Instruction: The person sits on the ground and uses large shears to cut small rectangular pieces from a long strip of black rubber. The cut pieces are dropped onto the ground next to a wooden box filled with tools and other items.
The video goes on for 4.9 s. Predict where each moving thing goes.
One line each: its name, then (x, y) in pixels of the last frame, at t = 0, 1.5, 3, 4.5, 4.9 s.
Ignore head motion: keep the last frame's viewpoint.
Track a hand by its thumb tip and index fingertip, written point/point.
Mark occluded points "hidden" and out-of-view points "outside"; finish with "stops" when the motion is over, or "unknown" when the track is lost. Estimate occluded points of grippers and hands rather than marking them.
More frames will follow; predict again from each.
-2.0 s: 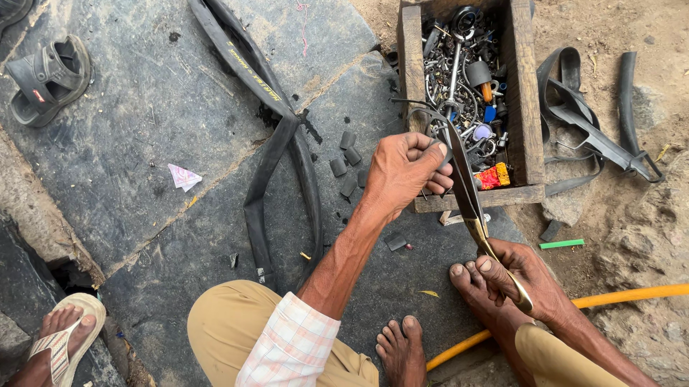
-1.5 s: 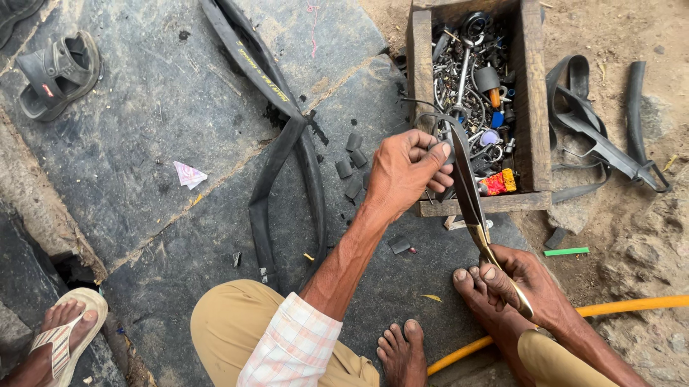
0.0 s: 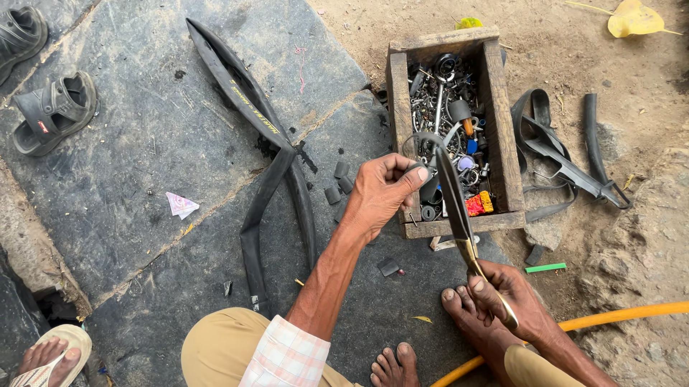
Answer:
small black rubber patch: (421, 172) (429, 185) (443, 198) (440, 189) (439, 190)
left hand: (422, 172)/(421, 172) (429, 183)/(429, 188) (438, 199)/(441, 200) (432, 187)/(436, 189) (432, 188)/(434, 192)

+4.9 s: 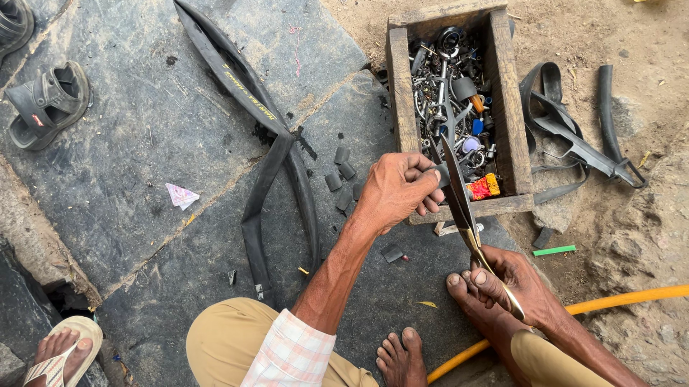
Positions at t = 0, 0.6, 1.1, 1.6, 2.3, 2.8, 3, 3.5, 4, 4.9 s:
large brass-handled shears: (468, 227) (468, 230) (499, 205) (492, 207) (514, 197) (516, 200) (517, 198) (504, 201) (532, 191) (581, 179)
black rubber piece: hidden hidden hidden (438, 173) (438, 173) (446, 191) (450, 199) (460, 222) (469, 206) hidden
left hand: (434, 174)/(437, 178) (432, 173)/(436, 176) (419, 148)/(438, 166) (324, 148)/(323, 149) (333, 153)/(335, 151) (442, 180)/(446, 159) (439, 183)/(443, 159) (448, 213)/(451, 218) (452, 216)/(458, 223) (490, 180)/(484, 161)
right hand: (471, 274)/(479, 285) (471, 269)/(475, 286) (499, 244)/(498, 266) (493, 244)/(495, 269) (504, 233)/(502, 259) (507, 239)/(507, 264) (508, 238)/(509, 263) (486, 255)/(489, 256) (496, 245)/(499, 238) (540, 217)/(532, 230)

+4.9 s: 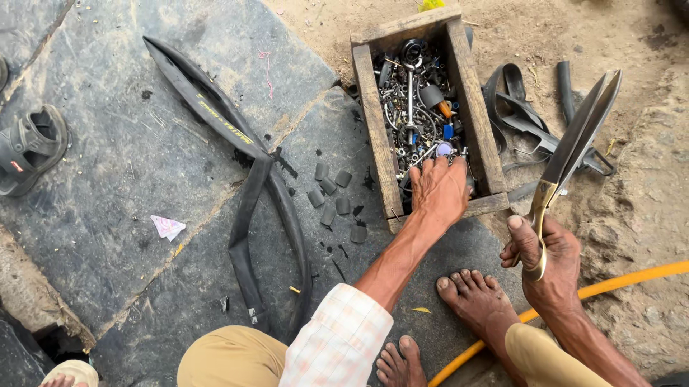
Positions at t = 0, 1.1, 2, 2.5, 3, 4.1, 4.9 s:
large brass-handled shears: (549, 182) (449, 242) (451, 238) (466, 223) (459, 227) (456, 228) (451, 236)
black rubber piece: hidden (391, 179) (402, 184) (420, 156) (399, 148) (409, 166) (391, 154)
left hand: (465, 188)/(458, 170) (395, 168)/(394, 169) (403, 170)/(403, 174) (423, 185)/(421, 190) (402, 164)/(402, 168) (415, 175)/(419, 183) (392, 158)/(396, 163)
right hand: (514, 222)/(510, 234) (461, 293)/(464, 299) (453, 286)/(463, 296) (476, 270)/(482, 284) (464, 273)/(470, 285) (465, 275)/(471, 290) (459, 282)/(465, 295)

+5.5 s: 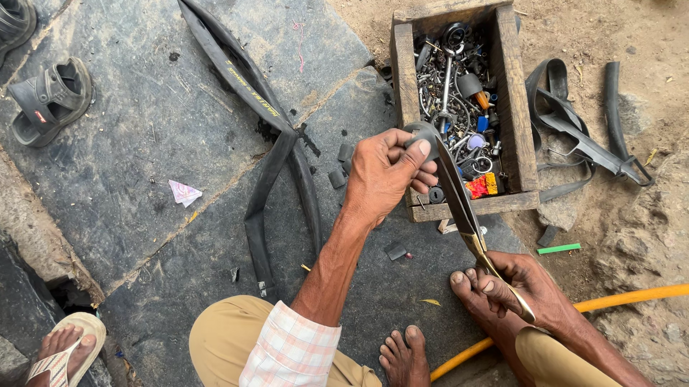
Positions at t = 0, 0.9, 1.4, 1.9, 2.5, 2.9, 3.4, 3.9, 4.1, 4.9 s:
black rubber piece: (425, 143) (436, 162) (426, 150) (432, 161) (443, 176) (435, 161) (434, 157) (440, 161) (440, 160) (448, 171)
left hand: (421, 145)/(426, 146) (437, 158)/(439, 162) (422, 145)/(424, 149) (434, 157)/(436, 161) (443, 171)/(443, 175) (436, 161)/(437, 167) (434, 156)/(434, 160) (442, 161)/(442, 165) (441, 160)/(441, 165) (446, 166)/(447, 170)

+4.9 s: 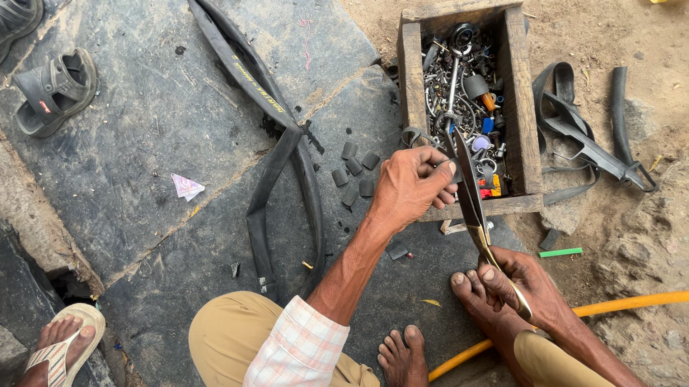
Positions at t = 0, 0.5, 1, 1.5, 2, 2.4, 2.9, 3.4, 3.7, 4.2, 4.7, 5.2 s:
large brass-handled shears: (476, 226) (475, 226) (481, 223) (480, 223) (481, 223) (480, 224) (479, 226) (478, 229) (476, 229) (490, 219) (481, 221) (487, 216)
black rubber piece: (452, 171) (442, 161) (447, 162) (454, 160) (457, 164) (455, 163) (453, 175) (450, 176) (439, 164) (437, 153) (453, 159) (463, 163)
left hand: (450, 166)/(451, 170) (443, 158)/(444, 161) (444, 158)/(446, 163) (449, 157)/(451, 159) (455, 160)/(457, 165) (452, 159)/(453, 162) (449, 167)/(451, 174) (447, 170)/(450, 175) (438, 157)/(439, 166) (435, 156)/(441, 146) (450, 159)/(450, 155) (464, 164)/(467, 160)
right hand: (481, 268)/(482, 285) (480, 267)/(479, 286) (486, 267)/(489, 286) (485, 273)/(484, 283) (485, 268)/(482, 280) (483, 264)/(485, 284) (485, 274)/(483, 286) (482, 273)/(485, 289) (481, 272)/(484, 288) (497, 262)/(494, 281) (489, 268)/(486, 284) (485, 258)/(485, 274)

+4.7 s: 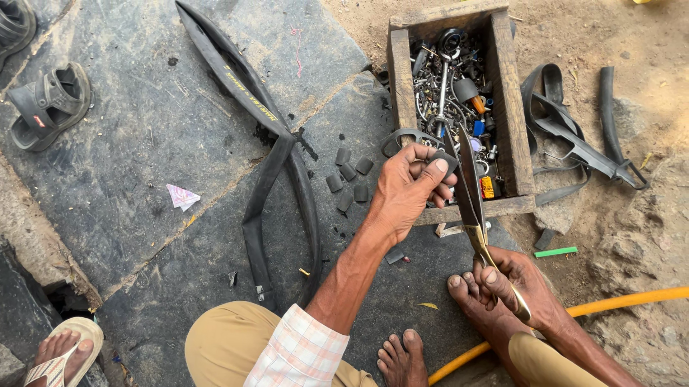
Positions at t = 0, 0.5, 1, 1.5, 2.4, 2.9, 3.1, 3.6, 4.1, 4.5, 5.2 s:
large brass-handled shears: (475, 225) (481, 219) (481, 219) (477, 225) (488, 213) (557, 191) (583, 193) (575, 195) (602, 198) (603, 202) (594, 201)
thin curled rubber trimming: (404, 134) (404, 134) (404, 134) (404, 134) (404, 134) (404, 134) (404, 134) (435, 122) (326, 128) hidden hidden
left hand: (442, 164)/(442, 160) (455, 168)/(459, 164) (457, 169)/(460, 165) (441, 161)/(441, 161) (350, 175)/(353, 181) (365, 135)/(364, 113) (460, 174)/(453, 173) (443, 149)/(452, 120) (322, 139)/(317, 131) outside (266, 111)/(304, 120)
right hand: (484, 271)/(482, 287) (480, 261)/(481, 277) (485, 261)/(484, 280) (480, 266)/(481, 284) (494, 256)/(494, 275) (531, 225)/(519, 244) (553, 221)/(534, 240) (549, 224)/(531, 243) (569, 224)/(545, 242) (569, 227)/(546, 245) (560, 224)/(543, 240)

